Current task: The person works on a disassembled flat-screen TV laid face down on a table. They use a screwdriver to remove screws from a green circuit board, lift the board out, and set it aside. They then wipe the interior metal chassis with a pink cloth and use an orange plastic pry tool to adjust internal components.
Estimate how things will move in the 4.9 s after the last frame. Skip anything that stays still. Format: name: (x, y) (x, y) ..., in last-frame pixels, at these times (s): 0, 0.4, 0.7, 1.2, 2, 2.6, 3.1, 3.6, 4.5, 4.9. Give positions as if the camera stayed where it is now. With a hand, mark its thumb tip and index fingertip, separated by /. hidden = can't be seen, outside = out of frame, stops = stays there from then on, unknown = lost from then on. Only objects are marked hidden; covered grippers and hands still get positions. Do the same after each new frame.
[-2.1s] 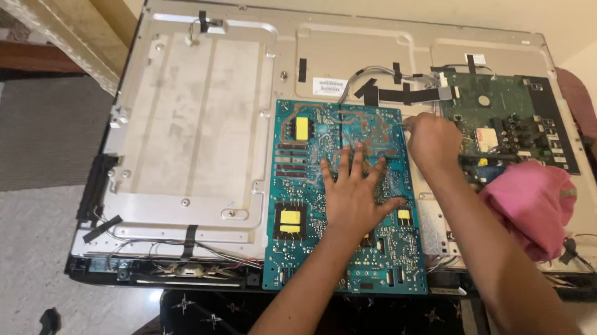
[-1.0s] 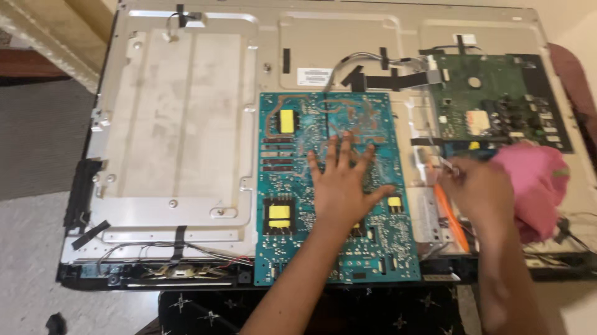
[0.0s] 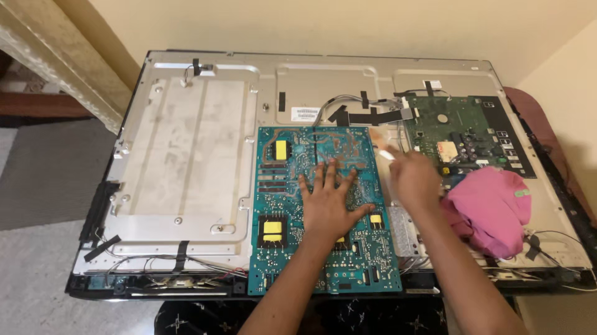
orange toothbrush: (385, 149) (373, 155) (395, 159) (386, 165) (378, 143) (368, 135) (370, 133) (372, 145) hidden hidden
small red and black screwdriver: hidden hidden hidden hidden hidden hidden hidden hidden (396, 165) (380, 144)
right hand: (393, 165)/(388, 150) (396, 161)/(391, 156) (397, 172)/(395, 159) (395, 176)/(391, 165) (383, 151)/(380, 142) (377, 145)/(372, 132) (378, 149)/(375, 137) (383, 157)/(376, 145) (401, 170)/(397, 156) (396, 151)/(377, 143)

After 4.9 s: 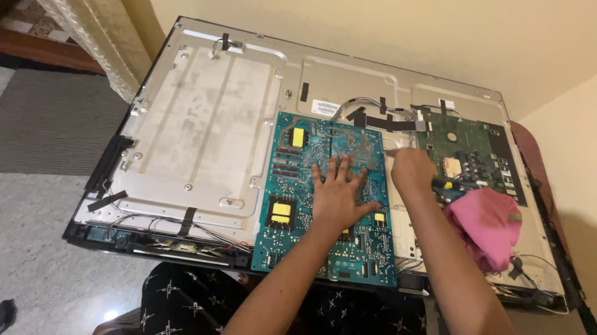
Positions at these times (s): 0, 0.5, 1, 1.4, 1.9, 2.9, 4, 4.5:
orange toothbrush: hidden hidden hidden hidden hidden hidden (419, 193) (409, 177)
small red and black screwdriver: (390, 153) (389, 152) (391, 155) (391, 151) (390, 150) (389, 148) (433, 210) hidden
right hand: (404, 162)/(387, 151) (397, 162)/(387, 156) (400, 156)/(390, 151) (398, 148)/(390, 144) (399, 146)/(389, 140) (397, 146)/(389, 141) (420, 215)/(432, 208) (411, 193)/(416, 182)

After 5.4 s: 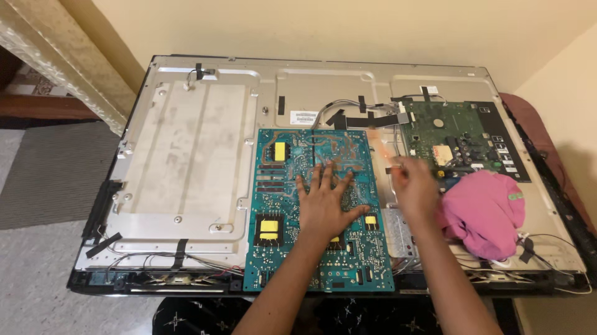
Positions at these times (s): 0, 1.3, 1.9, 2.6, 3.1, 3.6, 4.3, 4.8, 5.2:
teal circuit board: (315, 208) (322, 202) outside outside outside outside outside stops
orange toothbrush: (387, 156) hidden (418, 199) stops
pink cloth: (483, 213) (483, 213) (483, 213) (483, 213) (483, 213) (483, 213) (483, 213) (483, 213) (482, 238)
left hand: (369, 210)/(349, 171) (272, 192)/(257, 177) (476, 279)/(466, 211) (496, 286)/(499, 262) (384, 268)/(386, 244) (365, 262)/(363, 237) (384, 297)/(381, 266) (331, 278)/(322, 238) (323, 264)/(310, 228)
right hand: (392, 173)/(391, 162) (373, 189)/(379, 175) outside outside outside outside outside (461, 230)/(477, 205) (470, 241)/(505, 221)

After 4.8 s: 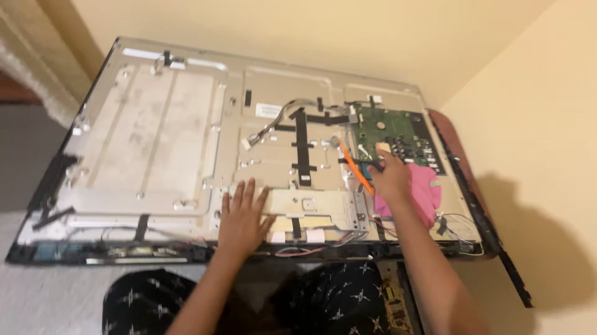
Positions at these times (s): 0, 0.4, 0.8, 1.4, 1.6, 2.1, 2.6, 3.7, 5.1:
pink cloth: (417, 194) (390, 178) (325, 172) (297, 187) (317, 189) (255, 185) (300, 215) (236, 191) (278, 191)
left hand: (276, 211)/(266, 182) (270, 206)/(258, 180) (289, 186)/(275, 161) (277, 188)/(274, 180) (282, 188)/(265, 170) (249, 184)/(237, 179) (269, 191)/(285, 193) (215, 183)/(206, 171) (274, 214)/(270, 178)
right hand: (369, 167)/(378, 148) (383, 181)/(404, 163) (334, 175)/(344, 156) (323, 192)/(314, 188) (326, 192)/(325, 175) (314, 202)/(302, 196) (307, 214)/(302, 201) (244, 209)/(236, 186) (276, 192)/(269, 184)

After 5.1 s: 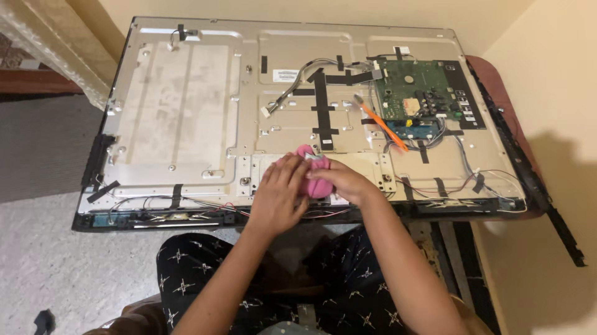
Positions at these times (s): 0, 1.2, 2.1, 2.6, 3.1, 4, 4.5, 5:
orange toothbrush: (382, 124) (382, 124) (382, 124) (371, 119) (318, 180) (339, 185) (337, 179) (343, 177)
pink cloth: (313, 175) (325, 176) (104, 172) (100, 184) stops
small red and black screwdriver: hidden (443, 217) (159, 159) (173, 162) stops
left hand: (305, 197)/(305, 159) (330, 189)/(337, 169) (138, 166)/(114, 161) (167, 158)/(146, 142) (266, 178)/(240, 153) stops
right hand: (309, 173)/(301, 163) (443, 229)/(446, 205) (181, 168)/(161, 161) (390, 137)/(394, 126) (337, 207)/(332, 208) (351, 211)/(348, 193) (350, 203)/(349, 184) (353, 202)/(350, 189)

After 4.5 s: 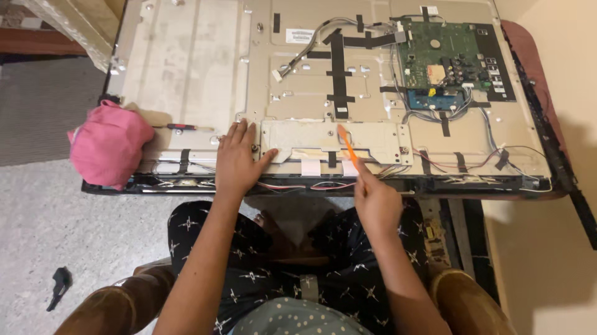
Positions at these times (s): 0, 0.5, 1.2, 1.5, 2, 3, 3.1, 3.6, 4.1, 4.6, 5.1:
orange toothbrush: (351, 152) (357, 151) (409, 146) (307, 142) (344, 144) (406, 179) (406, 169) (415, 179) (408, 184) (402, 163) (399, 149)
right hand: (362, 177)/(363, 158) (365, 177)/(362, 164) (409, 167)/(412, 155) (323, 170)/(319, 153) (356, 171)/(355, 154) (410, 200)/(415, 181) (409, 192)/(411, 176) (417, 200)/(422, 182) (410, 208)/(415, 191) (403, 185)/(407, 169) (402, 165)/(406, 149)

